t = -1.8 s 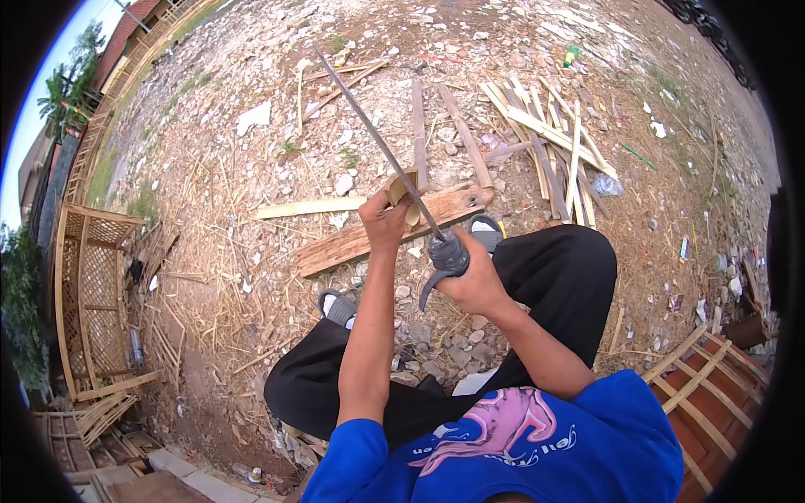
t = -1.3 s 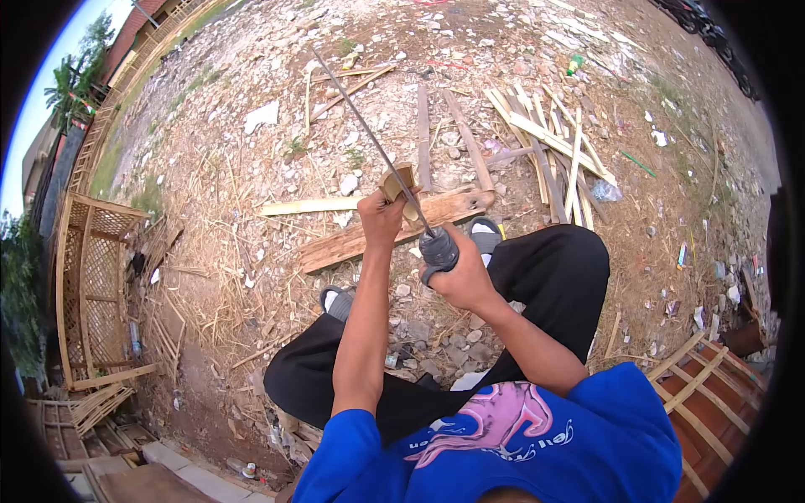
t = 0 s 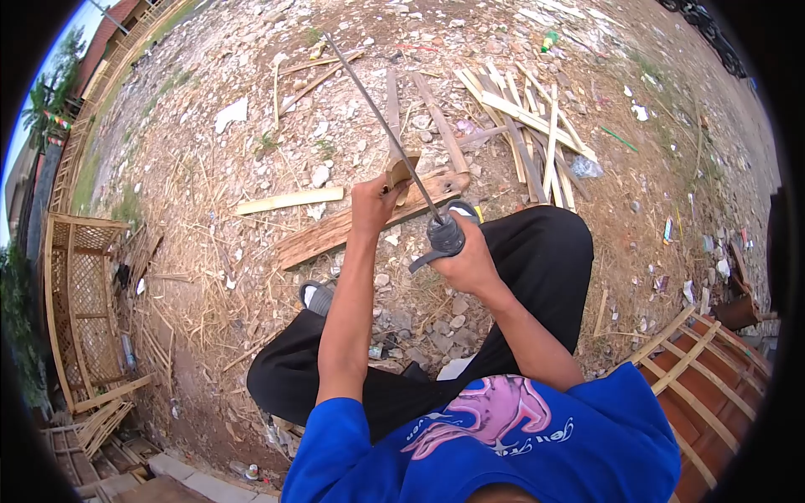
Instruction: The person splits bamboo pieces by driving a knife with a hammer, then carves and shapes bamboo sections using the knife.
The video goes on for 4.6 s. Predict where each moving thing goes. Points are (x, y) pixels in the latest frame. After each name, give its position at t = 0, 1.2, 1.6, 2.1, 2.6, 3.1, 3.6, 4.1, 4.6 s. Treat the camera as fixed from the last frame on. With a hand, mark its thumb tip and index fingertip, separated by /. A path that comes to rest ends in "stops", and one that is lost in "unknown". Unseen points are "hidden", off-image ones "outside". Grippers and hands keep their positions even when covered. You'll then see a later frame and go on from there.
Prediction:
machete with black wrapped handle: (400, 151) (393, 112) (396, 102) (606, 29) (431, 110) (386, 142) (339, 200) (352, 194) (348, 185)
wide curved bamboo section: (401, 179) (383, 156) (375, 158) (338, 129) (418, 150) (405, 195) (394, 245) (340, 279) (329, 263)
left hand: (406, 184)/(403, 172) (358, 289)/(345, 254) (344, 280)/(329, 254) (345, 308)/(328, 274) (340, 302)/(323, 268) (408, 225)/(384, 191) (392, 250)/(390, 233) (367, 257)/(356, 251) (352, 246)/(342, 244)
right hand: (427, 250)/(433, 229) (414, 193)/(429, 171) (422, 172)/(432, 155) (544, 16)/(539, 14) (468, 171)/(467, 154) (420, 222)/(431, 196) (413, 282)/(414, 239) (370, 290)/(386, 261) (366, 291)/(385, 256)

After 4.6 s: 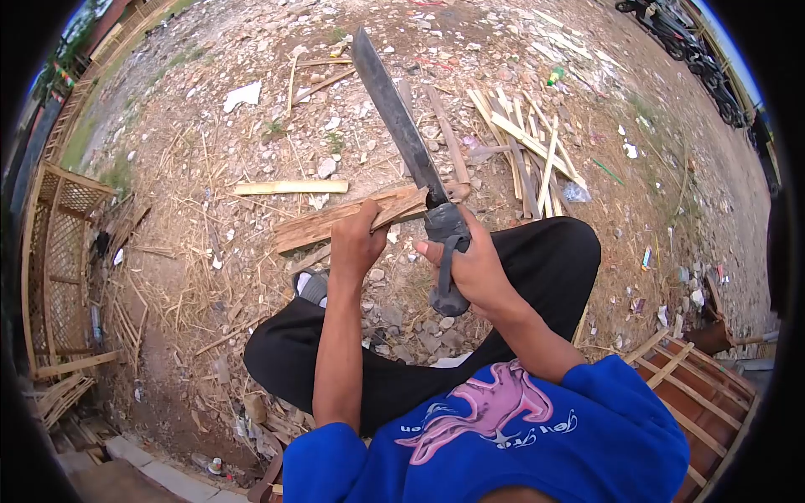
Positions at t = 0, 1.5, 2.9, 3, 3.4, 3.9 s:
machete with black wrapped handle: (414, 151) (381, 187) (460, 172) (464, 174) (463, 171) (475, 182)
wide curved bamboo section: (362, 230) (350, 197) (432, 172) (434, 172) (434, 172) (437, 179)
left hand: (386, 218)/(378, 214) (360, 184)/(351, 188) (445, 177)/(440, 166) (444, 179)/(440, 170) (444, 178)/(443, 171) (449, 186)/(447, 179)
right hand: (417, 246)/(431, 221) (406, 304)/(422, 264) (472, 252)/(485, 236) (475, 255)/(487, 238) (487, 255)/(495, 240) (491, 273)/(496, 252)

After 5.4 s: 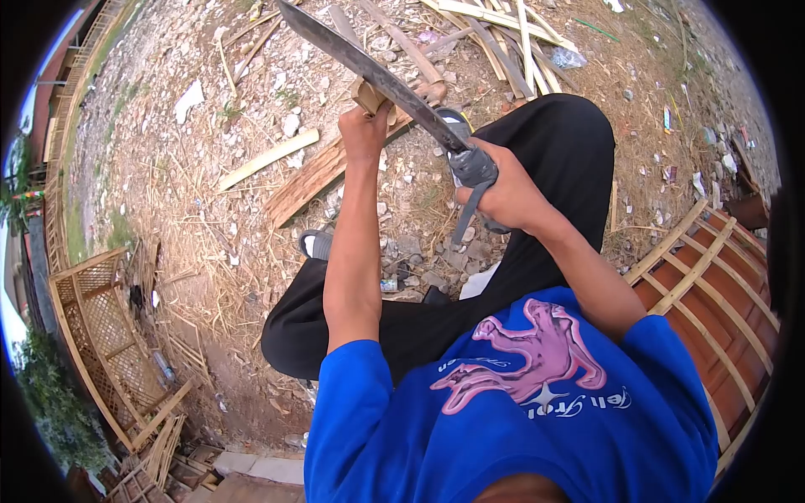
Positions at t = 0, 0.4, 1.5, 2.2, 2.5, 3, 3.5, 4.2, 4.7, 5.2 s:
machete with black wrapped handle: (405, 98) (403, 98) (377, 78) (375, 87) (352, 87) (369, 64) (358, 72) (359, 74) outside (340, 42)
wide curved bamboo section: (372, 103) (371, 102) (362, 85) (362, 90) (344, 88) (361, 74) (353, 83) (358, 80) (296, 50) (326, 49)
left hand: (392, 101)/(384, 97) (390, 99)/(382, 95) (383, 90)/(371, 89) (380, 112)/(344, 84) (360, 111)/(341, 101) (366, 94)/(361, 95) (361, 101)/(357, 99) (367, 101)/(360, 97) (226, 224)/(206, 195) (255, 227)/(240, 208)
right hand: (460, 191)/(462, 161) (457, 184)/(463, 162) (445, 157)/(450, 137) (429, 161)/(431, 136) (402, 160)/(411, 138) (413, 145)/(421, 126) (414, 149)/(416, 125) (397, 159)/(407, 137) (393, 93)/(405, 68) (387, 103)/(395, 83)

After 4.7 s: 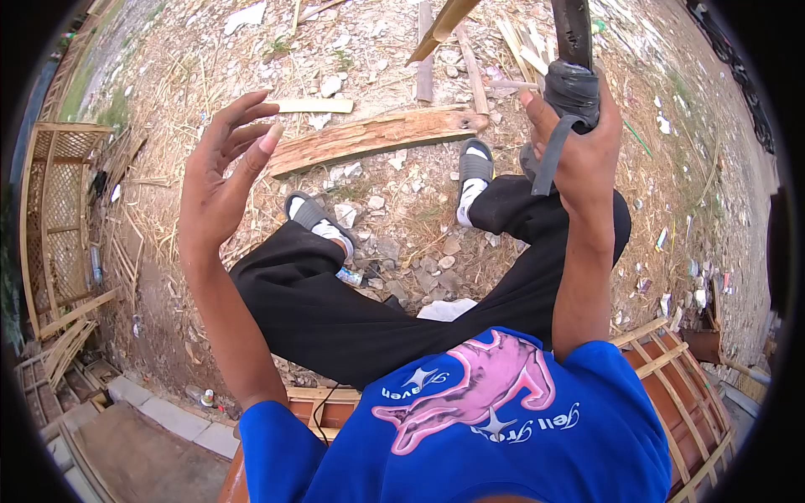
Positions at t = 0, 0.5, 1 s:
machete with black wrapped handle: (572, 31) (452, 38) (432, 75)
wide curved bamboo section: (448, 20) (436, 35) (420, 68)
left hand: (277, 134)/(267, 95) (288, 157)/(281, 130) (302, 157)/(295, 133)
right hand: (507, 108)/(524, 95) (462, 111)/(475, 98) (446, 152)/(456, 138)

